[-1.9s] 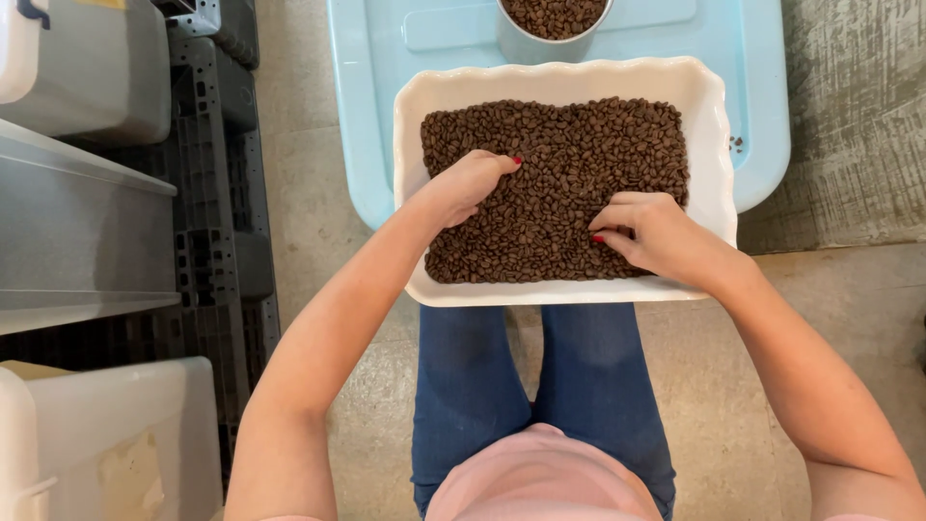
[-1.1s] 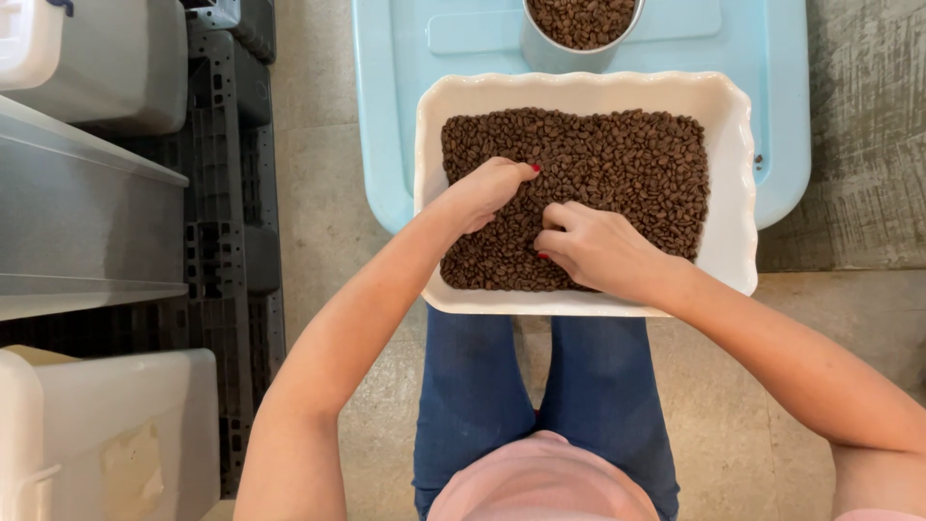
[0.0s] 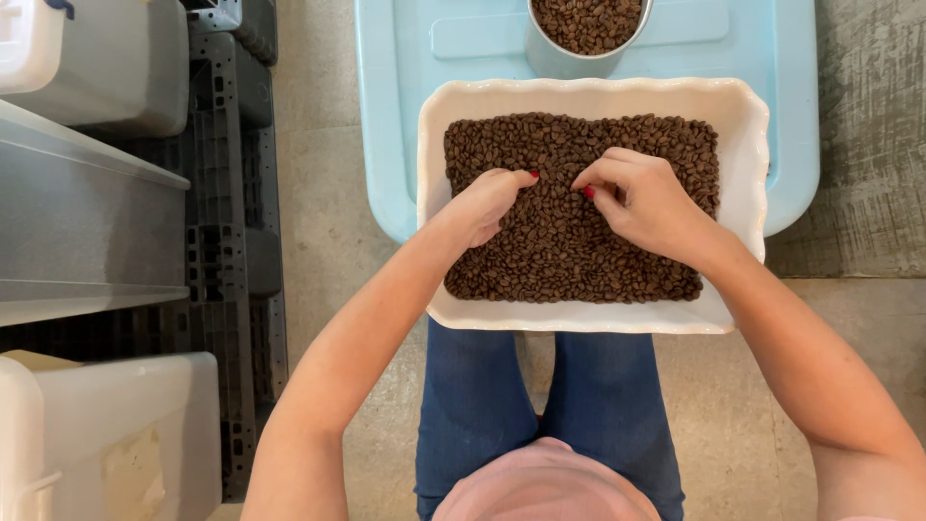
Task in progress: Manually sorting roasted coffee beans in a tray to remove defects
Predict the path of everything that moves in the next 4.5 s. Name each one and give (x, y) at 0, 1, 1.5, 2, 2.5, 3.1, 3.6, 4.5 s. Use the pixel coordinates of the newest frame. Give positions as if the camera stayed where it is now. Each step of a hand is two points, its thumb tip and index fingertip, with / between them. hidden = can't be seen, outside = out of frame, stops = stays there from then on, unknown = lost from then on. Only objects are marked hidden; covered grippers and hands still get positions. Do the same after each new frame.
left hand: (545, 172)/(521, 176) (539, 176)/(534, 183) (550, 171)/(523, 170) (548, 171)/(521, 171) (548, 171)/(518, 170) (535, 172)/(533, 179) (549, 156)/(533, 166) (535, 148)/(538, 163)
right hand: (600, 186)/(581, 186) (621, 188)/(587, 189) (603, 236)/(582, 222) (602, 234)/(587, 230) (572, 242)/(557, 238) (564, 234)/(560, 239) (608, 189)/(590, 210) (587, 184)/(568, 184)

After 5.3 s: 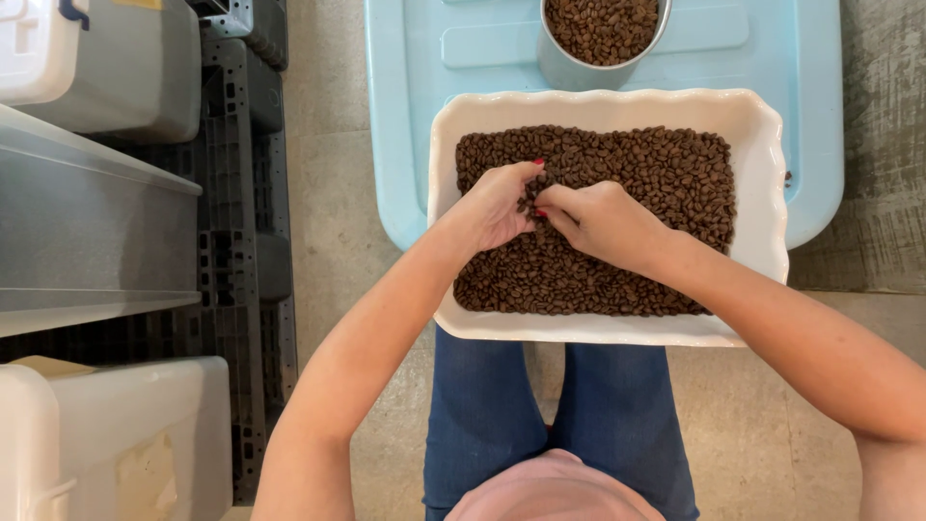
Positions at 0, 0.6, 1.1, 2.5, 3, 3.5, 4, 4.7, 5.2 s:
left hand: (542, 159)/(548, 169) (522, 156)/(526, 187) (503, 140)/(503, 179) (534, 181)/(525, 200) (535, 177)/(530, 204) (530, 174)/(534, 199) (532, 183)/(531, 185) (533, 186)/(530, 188) (548, 171)/(529, 174)
right hand: (552, 203)/(541, 203) (591, 218)/(572, 228) (571, 246)/(556, 241) (558, 270)/(545, 259) (579, 247)/(575, 238) (614, 223)/(598, 202) (604, 222)/(594, 217) (575, 224)/(568, 225) (631, 192)/(615, 209)

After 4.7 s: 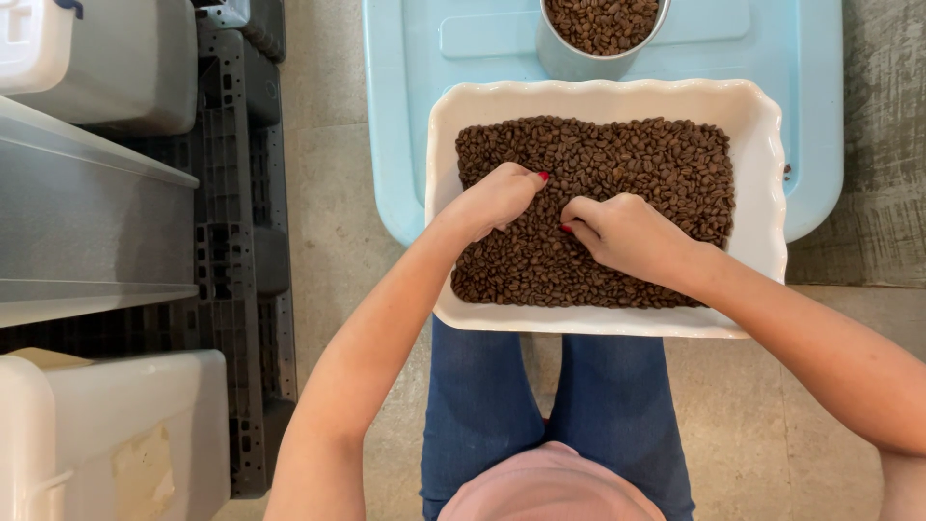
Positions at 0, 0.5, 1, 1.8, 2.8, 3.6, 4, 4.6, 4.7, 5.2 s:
left hand: (533, 180)/(530, 183) (549, 165)/(529, 168) (550, 165)/(530, 171) (537, 169)/(537, 182) (507, 154)/(499, 151) (533, 161)/(527, 163) (540, 159)/(528, 162) (527, 158)/(530, 174) (525, 159)/(526, 173) (544, 148)/(523, 158)
right hand: (575, 219)/(568, 220) (632, 187)/(616, 204) (548, 207)/(534, 202) (579, 215)/(568, 218) (666, 153)/(653, 152) (601, 185)/(594, 175) (604, 181)/(598, 178) (631, 44)/(616, 43) (636, 3)/outside (592, 161)/(575, 157)

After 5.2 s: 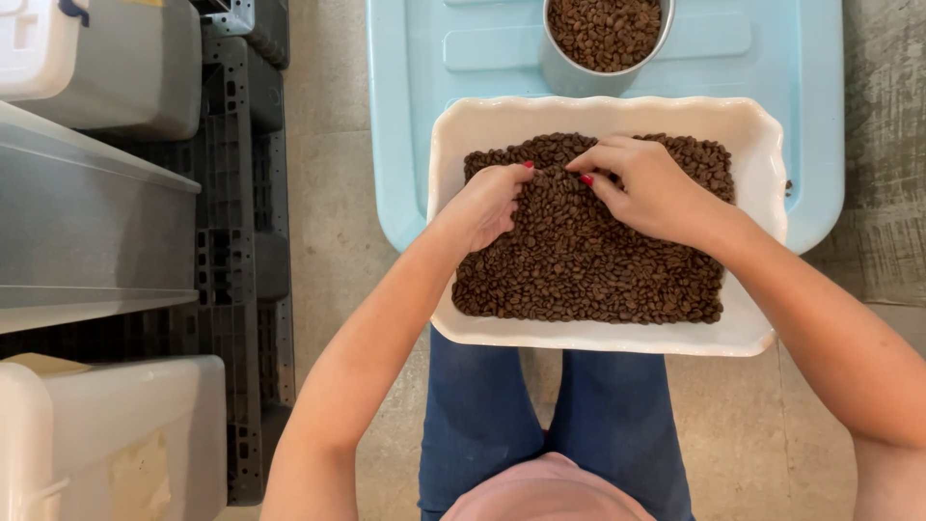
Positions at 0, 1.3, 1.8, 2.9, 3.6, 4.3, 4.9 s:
left hand: (546, 160)/(525, 168) (545, 159)/(526, 168) (531, 171)/(535, 181) (527, 183)/(518, 188) (537, 190)/(519, 190) (534, 188)/(522, 190) (519, 221)/(527, 213)
right hand: (594, 173)/(576, 169) (548, 214)/(558, 221) (615, 68)/(611, 69) (589, 195)/(574, 174) (545, 240)/(538, 233) (529, 239)/(526, 234) (580, 286)/(573, 270)

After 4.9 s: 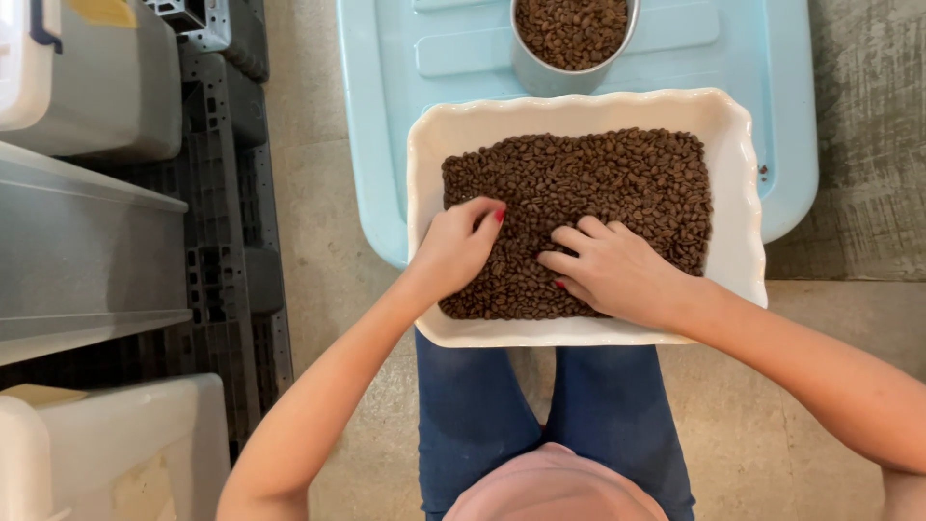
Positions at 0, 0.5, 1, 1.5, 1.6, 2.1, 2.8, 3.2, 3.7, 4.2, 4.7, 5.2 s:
left hand: (498, 215)/(507, 207) (510, 284)/(466, 241) (514, 210)/(480, 212) (526, 156)/(497, 178) (515, 162)/(504, 183) (515, 163)/(501, 186) (522, 163)/(499, 184) stops
right hand: (564, 276)/(556, 261) (655, 204)/(643, 191) (637, 171)/(630, 154) (637, 154)/(632, 154) (636, 131)/(629, 130) (594, 145)/(570, 144) (583, 202)/(577, 201) (583, 180)/(579, 194) (557, 172)/(545, 167) (593, 153)/(583, 165) (565, 182)/(543, 177) (552, 187)/(541, 189)

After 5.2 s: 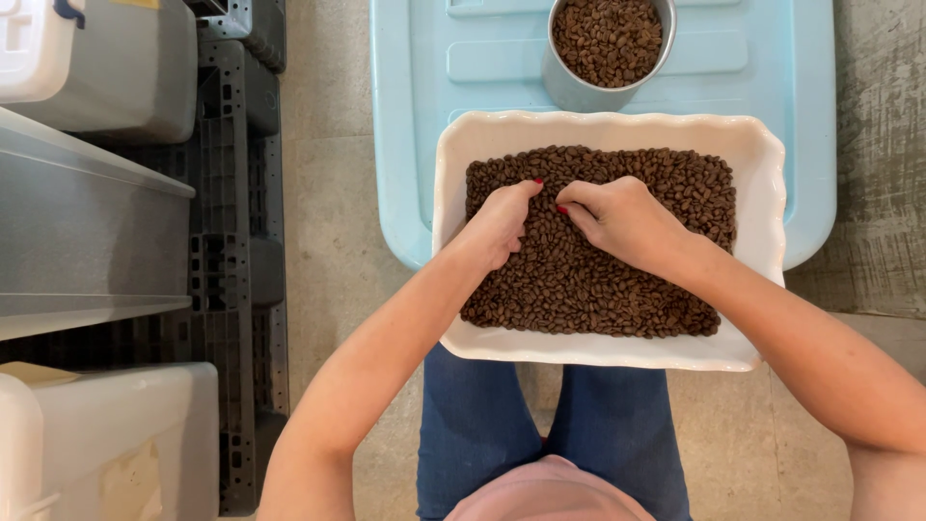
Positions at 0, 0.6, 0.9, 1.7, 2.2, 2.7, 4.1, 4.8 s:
left hand: (543, 182)/(518, 194) (537, 184)/(530, 204) (535, 187)/(529, 208) (551, 187)/(520, 196) (550, 186)/(520, 196) (550, 185)/(520, 195) (545, 192)/(544, 205) (560, 186)/(533, 197)
right hand: (573, 201)/(561, 202) (610, 37)/(615, 34) (596, 32)/outside (595, 193)/(583, 185) (598, 192)/(588, 188) (593, 188)/(594, 186) (661, 278)/(649, 263) (684, 242)/(648, 239)

